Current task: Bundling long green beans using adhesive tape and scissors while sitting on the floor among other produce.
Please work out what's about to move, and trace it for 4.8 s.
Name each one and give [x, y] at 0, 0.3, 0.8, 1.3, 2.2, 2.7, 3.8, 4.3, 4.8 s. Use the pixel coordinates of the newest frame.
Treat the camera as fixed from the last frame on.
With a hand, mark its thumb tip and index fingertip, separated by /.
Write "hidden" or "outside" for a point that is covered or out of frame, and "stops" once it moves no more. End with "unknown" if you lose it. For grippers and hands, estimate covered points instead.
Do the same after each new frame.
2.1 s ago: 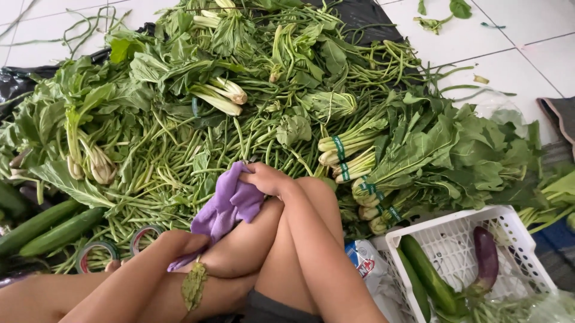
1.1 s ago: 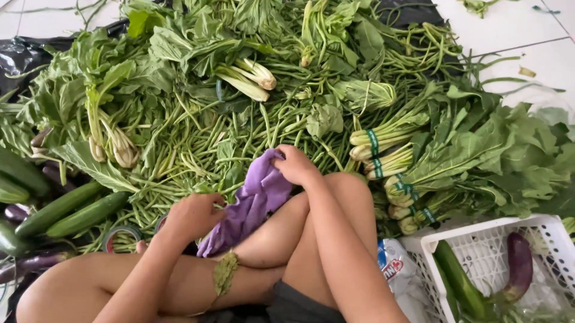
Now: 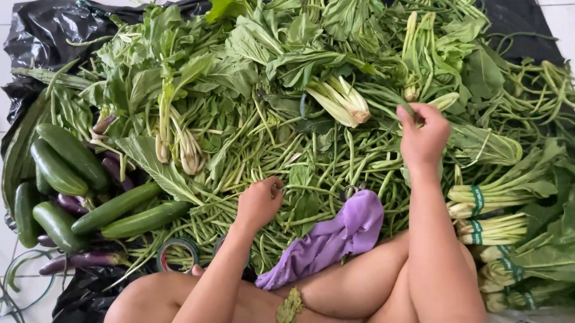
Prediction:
bunch of white-stemmed bok choy: [334, 94] [334, 94] [334, 94] [334, 94] [334, 94] [334, 94] [314, 120] [315, 121] [312, 115]
bunch of long green beans: [400, 102] [360, 130] [243, 201] [254, 217] [253, 197] [255, 197] [254, 199] [259, 200] [262, 204]
left hand: [277, 195]/[279, 190] [280, 177]/[292, 176] [206, 152]/[213, 152] [249, 165]/[257, 165] [263, 171]/[268, 172] [254, 167]/[266, 165] [256, 171]/[267, 168] [278, 195]/[275, 196] [279, 198]/[278, 194]
right hand: [397, 110]/[401, 109] [356, 146]/[348, 144] [282, 245]/[282, 243] [312, 218]/[302, 203] [340, 124]/[354, 121] [339, 143]/[343, 143] [319, 157]/[342, 138] [330, 157]/[337, 129] [316, 138]/[324, 107]

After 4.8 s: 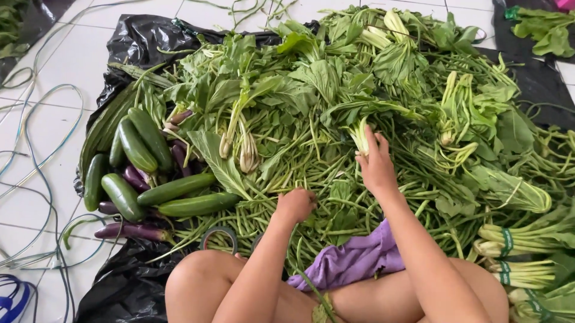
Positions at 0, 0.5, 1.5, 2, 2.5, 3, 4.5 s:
bunch of white-stemmed bok choy: [362, 132] [355, 41] [246, 122] stops
bunch of long green beans: [296, 211] [300, 212] [297, 220] [315, 223] [321, 252] [320, 238] [313, 223]
left hand: [314, 207]/[312, 204] [316, 209]/[316, 206] [311, 195]/[310, 194] [314, 174]/[320, 182] [347, 220]/[351, 228] [329, 208]/[338, 208] [307, 181]/[316, 175]
right hand: [360, 155]/[371, 128] [357, 58]/[366, 30] [431, 176]/[437, 174] [363, 194]/[358, 192] [407, 181]/[403, 180] [371, 187]/[358, 186] [420, 164]/[420, 147]

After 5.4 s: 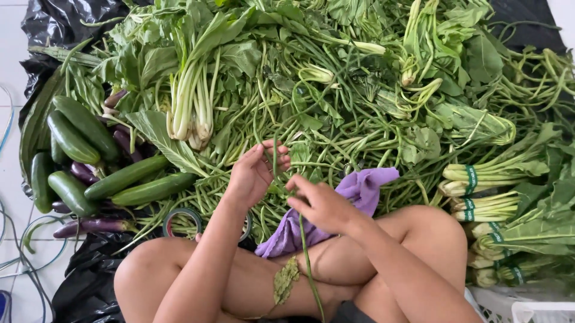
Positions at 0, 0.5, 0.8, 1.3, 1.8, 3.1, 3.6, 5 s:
bunch of long green beans: [280, 181] [250, 190] [259, 184] [265, 179] [268, 183] [268, 173] [238, 183] [271, 188]
left hand: [259, 144]/[276, 136] [225, 132]/[234, 127] [241, 134]/[252, 133] [263, 143]/[270, 138] [266, 144]/[275, 138] [240, 135]/[248, 133] [170, 132]/[185, 126] [259, 146]/[262, 138]
right hand: [292, 199]/[284, 189] [311, 281]/[310, 272] [348, 136]/[345, 125] [362, 119]/[365, 117] [378, 114]/[367, 115] [278, 175]/[279, 160] [303, 264]/[312, 264] [285, 243]/[293, 266]

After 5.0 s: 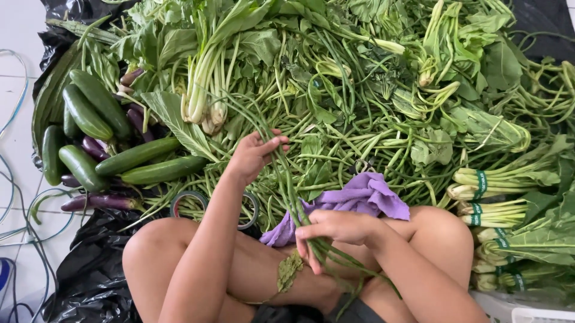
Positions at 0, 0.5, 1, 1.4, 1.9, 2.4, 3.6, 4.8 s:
left hand: [274, 139]/[278, 132] [285, 158]/[286, 152] [284, 149]/[284, 146] [282, 150]/[279, 145] [290, 140]/[290, 130] [280, 135]/[285, 124] [273, 132]/[279, 124] [284, 139]/[282, 124]
right hand: [299, 237]/[306, 260] [334, 150]/[331, 143] [356, 133]/[358, 121] [372, 114]/[364, 118] [365, 128]/[355, 110] [306, 177]/[297, 174] [339, 144]/[335, 132] [342, 125]/[340, 107]

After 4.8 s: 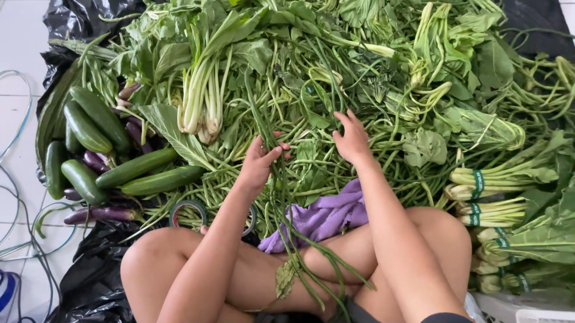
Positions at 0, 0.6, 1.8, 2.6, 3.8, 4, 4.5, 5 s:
bunch of long green beans: [279, 181] [282, 181] [282, 181] [283, 183] [296, 176] [287, 173] [291, 180] [291, 183]
left hand: [279, 148]/[277, 133] [280, 148]/[278, 136] [249, 127]/[281, 131] [284, 151]/[282, 144] [279, 147]/[284, 136] [272, 139]/[280, 131] [277, 142]/[287, 139] [283, 151]/[287, 145]
right hand: [336, 132]/[335, 114] [368, 103]/[378, 88] [298, 214]/[281, 197] [289, 181]/[295, 166] [281, 165]/[282, 160] [281, 173]/[278, 157] [355, 122]/[354, 107] [365, 120]/[364, 108]

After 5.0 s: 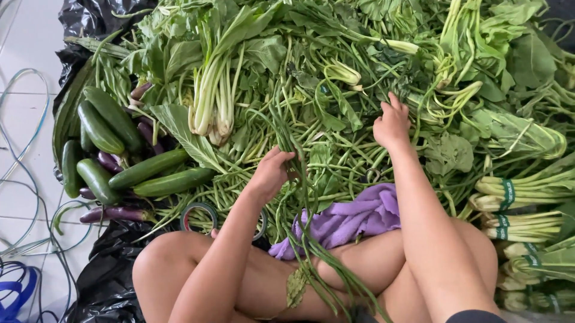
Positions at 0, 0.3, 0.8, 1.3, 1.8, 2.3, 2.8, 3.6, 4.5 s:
bunch of long green beans: [301, 187] [302, 189] [291, 200] [276, 204] [279, 205] [264, 195] [273, 191] [278, 183] [269, 191]
left hand: [293, 153]/[298, 146] [297, 154]/[297, 146] [265, 138]/[292, 143] [282, 144]/[281, 154] [276, 144]/[287, 154] [236, 129]/[239, 108] [251, 132]/[260, 129] [270, 137]/[274, 136] [264, 141]/[277, 139]
right hand: [382, 119]/[381, 106] [387, 110]/[383, 106] [300, 265]/[293, 269] [327, 219]/[322, 213] [294, 235]/[291, 228] [331, 286]/[314, 281] [345, 158]/[341, 145] [366, 87]/[367, 81] [275, 166]/[277, 165]

